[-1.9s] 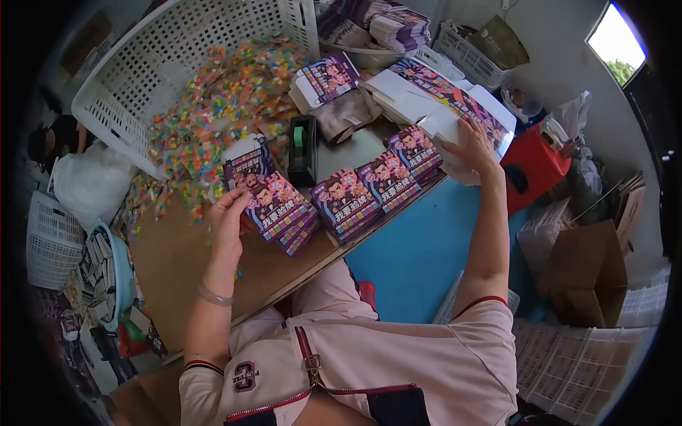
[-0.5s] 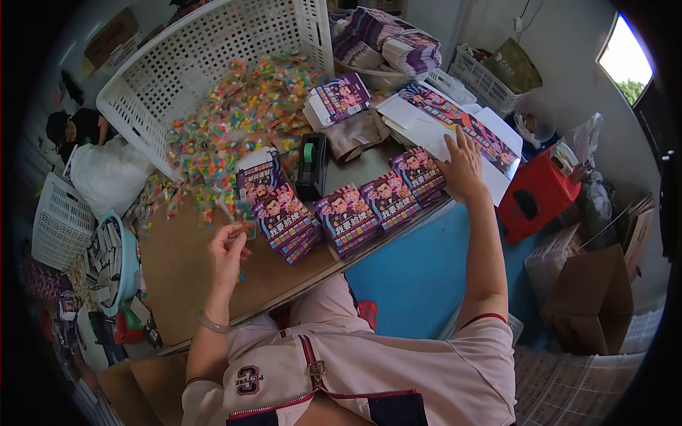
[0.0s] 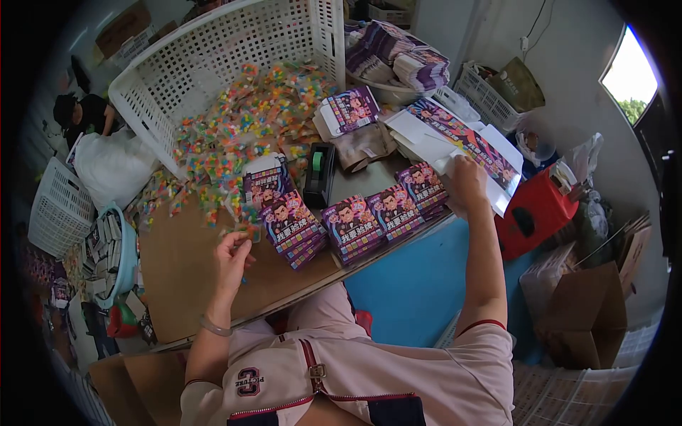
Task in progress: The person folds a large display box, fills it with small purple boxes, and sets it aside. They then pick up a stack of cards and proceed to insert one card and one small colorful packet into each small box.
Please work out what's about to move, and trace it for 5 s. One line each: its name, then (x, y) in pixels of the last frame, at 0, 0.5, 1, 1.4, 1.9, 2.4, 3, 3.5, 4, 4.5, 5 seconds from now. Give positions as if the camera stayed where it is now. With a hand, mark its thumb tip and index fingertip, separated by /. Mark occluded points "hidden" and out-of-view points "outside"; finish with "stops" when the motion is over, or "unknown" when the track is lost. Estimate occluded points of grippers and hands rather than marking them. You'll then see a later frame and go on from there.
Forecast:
large printed display box: (458, 146) (361, 65) (96, 283) (139, 298) (161, 308) (158, 308) (162, 322) (186, 302) (191, 302) (188, 304) (122, 304)
left hand: (247, 239)/(248, 234) (265, 293)/(190, 146) unknown
right hand: (457, 168)/(457, 164) (462, 177)/(469, 128) (111, 224)/(97, 201) (147, 199)/(142, 192) (141, 272)/(146, 269) (151, 264)/(139, 245) (161, 299)/(163, 291) (182, 256)/(181, 248) (188, 249)/(185, 243) (186, 251)/(185, 244) (109, 278)/(106, 241)

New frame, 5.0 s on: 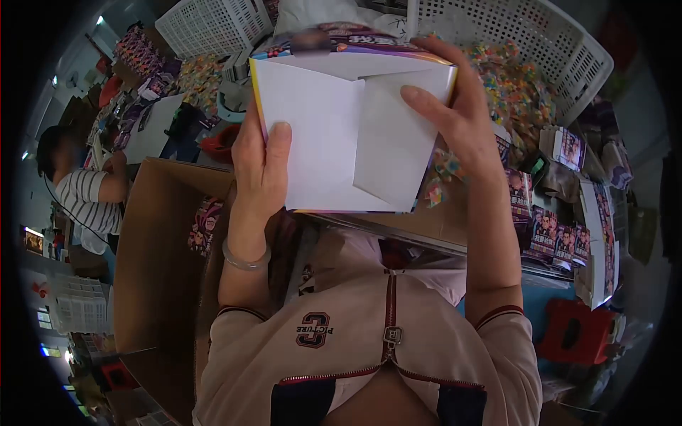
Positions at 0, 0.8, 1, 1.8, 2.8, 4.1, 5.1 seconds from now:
large printed display box: (350, 128) (357, 148) (359, 149) (363, 155) (362, 142) stops
stack of small purple boxes: (518, 198) (518, 198) (518, 198) (518, 198) (503, 201) (420, 202) (345, 139)
left hand: (286, 121)/(285, 101) (349, 166)/(369, 150) (355, 182)/(371, 175) (342, 190)/(352, 168) (497, 200)/(490, 172) (385, 171)/(413, 159) (337, 149)/(341, 115)
right hand: (401, 94)/(405, 60) (387, 169)/(375, 167) (381, 201)/(366, 198) (422, 165)/(419, 158) (505, 222)/(500, 213) (467, 214)/(408, 134) (432, 186)/(440, 167)

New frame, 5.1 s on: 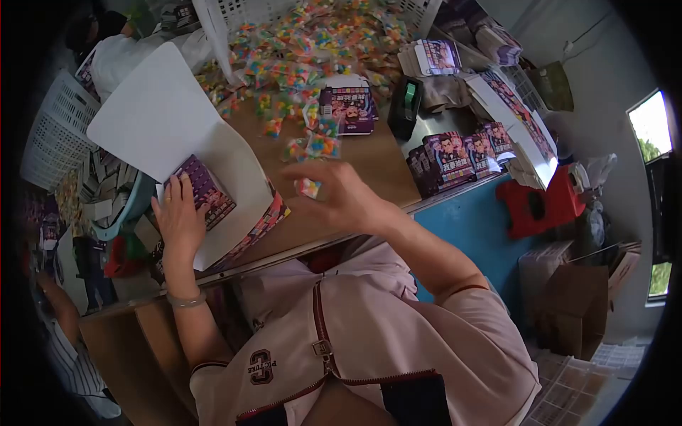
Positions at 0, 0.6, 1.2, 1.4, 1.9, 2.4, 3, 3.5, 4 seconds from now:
stack of small purple boxes: (200, 193) (183, 182) stops
stack of small purple boxes: (442, 163) (445, 162) (444, 152) (388, 157) (360, 178) (296, 264) (198, 227) (219, 222) (210, 224)
left hand: (199, 208)/(182, 175) (430, 130)/(408, 115) (442, 158)/(427, 122) (388, 183)/(395, 130) (377, 199)/(321, 145) (282, 247)/(288, 218) (198, 254)/(164, 237) (164, 204)/(163, 187) (338, 145)/(325, 118)
right hand: (290, 205)/(290, 176) (469, 180)/(454, 179) (458, 177)/(452, 161) (409, 189)/(410, 167) (413, 169)/(380, 154) (344, 264)/(225, 240) (216, 231)/(175, 206) (183, 190)/(195, 168) (493, 159)/(494, 151)

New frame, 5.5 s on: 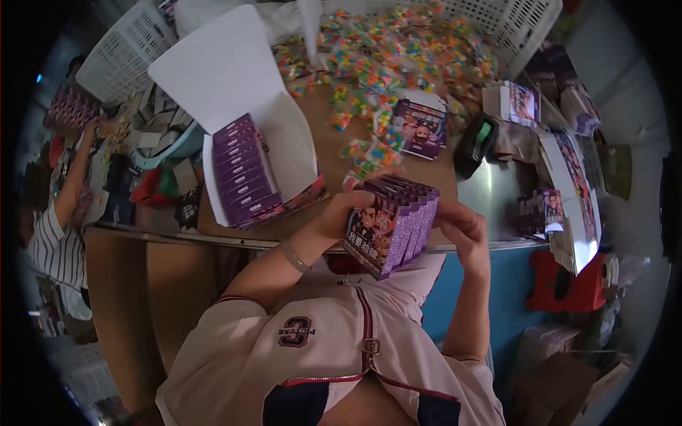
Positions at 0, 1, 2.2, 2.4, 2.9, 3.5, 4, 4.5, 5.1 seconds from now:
stack of small purple boxes: (390, 226) (280, 124) stops
stack of small purple boxes: (543, 212) (543, 212) (538, 211) (537, 210) (513, 216) (404, 198) (394, 220) (282, 134) (282, 142)
left hand: (369, 196)/(404, 173) (248, 145)/(257, 120) (438, 217)/(451, 182) (500, 238)/(499, 212) (514, 217)/(506, 199) (403, 231)/(392, 153) (366, 241)/(396, 188) (287, 183)/(289, 160) (273, 196)/(265, 187)
right hand: (439, 234)/(432, 200) (301, 128)/(270, 85) (554, 201)/(558, 212) (553, 203)/(554, 214) (526, 221)/(532, 210) (435, 235)/(448, 186) (442, 228)/(434, 174) (314, 173)/(262, 84) (293, 147)/(260, 102)

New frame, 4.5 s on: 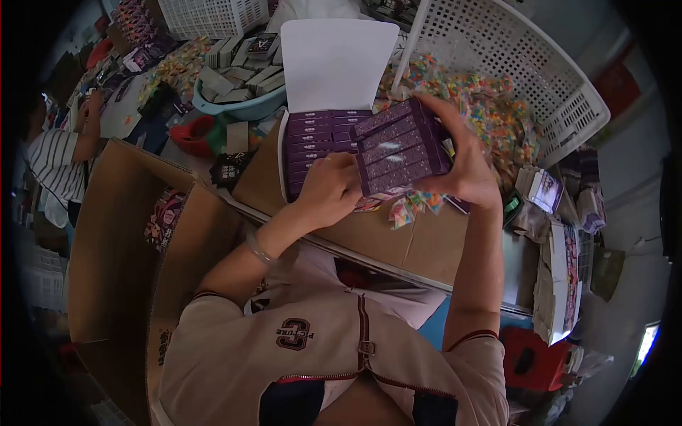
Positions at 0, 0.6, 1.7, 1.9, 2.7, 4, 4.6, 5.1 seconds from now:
large printed display box: (332, 149) (333, 151) (333, 152) (333, 153) (335, 155) (332, 163) stops
stack of small purple boxes: (401, 147) (366, 149) (352, 173) (349, 175) (354, 175) hidden hidden hidden
left hand: (363, 187)/(370, 168) (340, 193)/(334, 182) (306, 191)/(289, 153) (326, 190)/(312, 154) (296, 140)/(279, 100) (313, 208)/(311, 185) (308, 197)/(309, 179) (305, 201)/(305, 187)
right hand: (419, 189)/(412, 102) (386, 160)/(365, 108) (356, 162)/(365, 127) (342, 180)/(352, 145) (373, 151)/(365, 125) (363, 210)/(357, 179) (362, 196)/(361, 176) (371, 200)/(366, 181)

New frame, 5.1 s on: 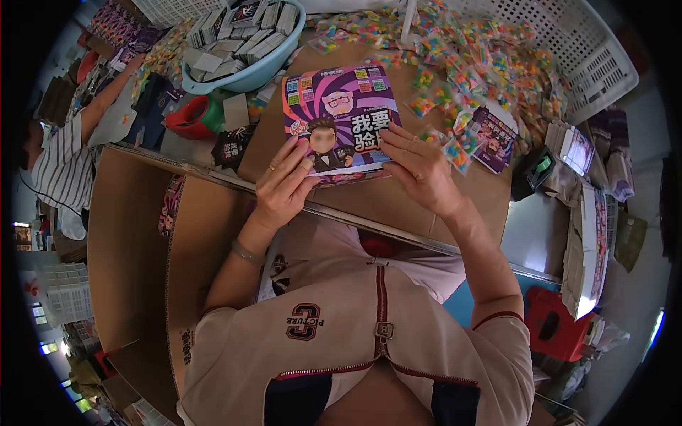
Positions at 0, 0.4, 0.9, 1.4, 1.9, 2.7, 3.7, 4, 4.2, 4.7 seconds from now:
left hand: (314, 174)/(310, 158) (316, 173)/(311, 159) (311, 170)/(305, 153) (314, 176)/(308, 159) (347, 175)/(343, 160) (346, 174)/(340, 157) (350, 170)/(350, 161) (347, 171)/(349, 162) (345, 172)/(356, 154) (366, 174)/(363, 147)
right hand: (390, 166)/(381, 144) (393, 163)/(393, 142) (396, 165)/(390, 145) (396, 174)/(390, 159) (517, 162)/(525, 160) (541, 180)/(536, 179) (454, 177)/(451, 176) (371, 167)/(369, 173) (368, 168)/(366, 175) (375, 175)/(376, 185)

